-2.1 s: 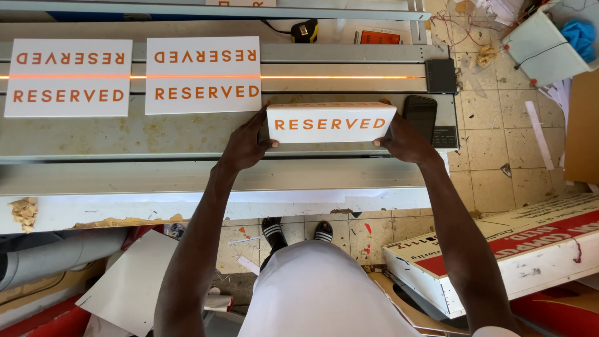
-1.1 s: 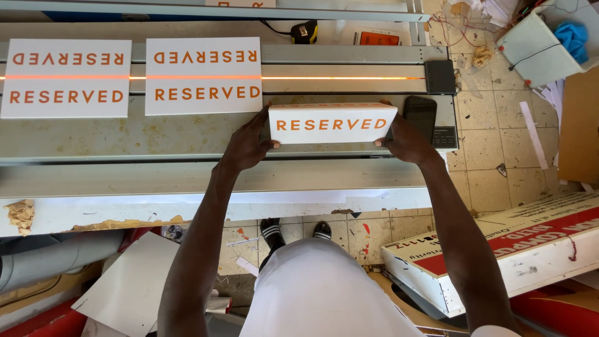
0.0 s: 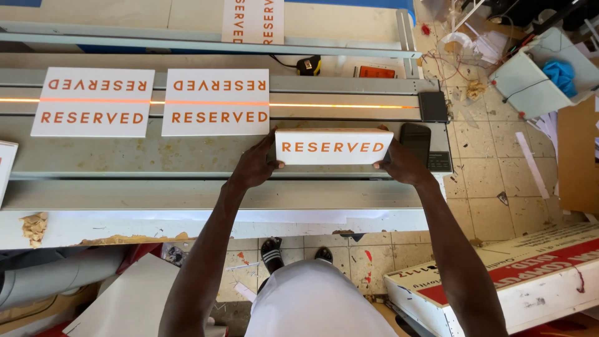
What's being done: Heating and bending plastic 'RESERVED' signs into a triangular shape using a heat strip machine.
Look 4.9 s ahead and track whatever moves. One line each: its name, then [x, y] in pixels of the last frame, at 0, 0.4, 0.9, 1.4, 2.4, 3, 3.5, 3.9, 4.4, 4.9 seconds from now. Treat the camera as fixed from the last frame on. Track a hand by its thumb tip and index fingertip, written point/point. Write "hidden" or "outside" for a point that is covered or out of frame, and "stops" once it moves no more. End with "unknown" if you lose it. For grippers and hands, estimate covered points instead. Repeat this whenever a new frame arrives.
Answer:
folded white RESERVED sign: [332, 147] [332, 148] [330, 146] [324, 145] [317, 146] [318, 146] [319, 142] [315, 142] [320, 142] [319, 138]
left hand: [285, 163]/[276, 125] [285, 164]/[277, 126] [285, 165]/[276, 125] [275, 137]/[275, 127] [270, 118]/[264, 131] [268, 118]/[262, 136] [271, 120]/[271, 130] [265, 118]/[271, 136] [271, 133]/[260, 115] [268, 150]/[265, 116]
right hand: [372, 169]/[380, 128] [369, 167]/[378, 126] [368, 165]/[378, 124] [367, 150]/[380, 127] [367, 172]/[386, 142] [366, 167]/[377, 141] [379, 135]/[369, 153] [375, 128]/[359, 132] [363, 154]/[382, 120] [358, 153]/[371, 122]

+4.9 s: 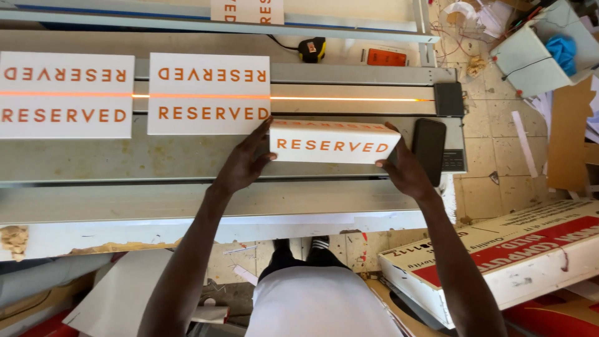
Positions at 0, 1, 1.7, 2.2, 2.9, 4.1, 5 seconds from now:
left hand: [277, 156]/[272, 119] [277, 161]/[271, 119] [277, 160]/[272, 120] [283, 168]/[275, 128] [282, 166]/[276, 126] [282, 165]/[275, 130] [285, 165]/[274, 132]

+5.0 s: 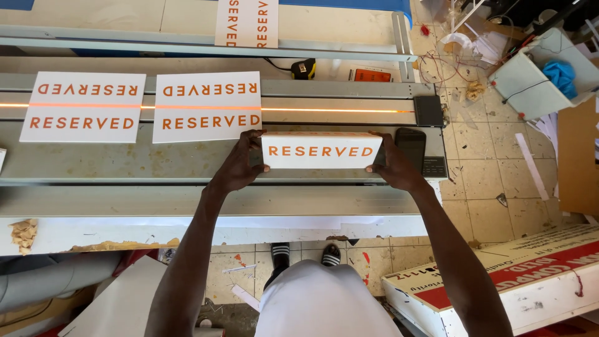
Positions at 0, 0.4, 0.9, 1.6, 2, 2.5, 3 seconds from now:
left hand: [270, 168]/[261, 138] [269, 168]/[266, 132] [268, 167]/[266, 133] [269, 169]/[266, 133] [271, 168]/[262, 111] [299, 168]/[312, 136] [301, 166]/[311, 137]

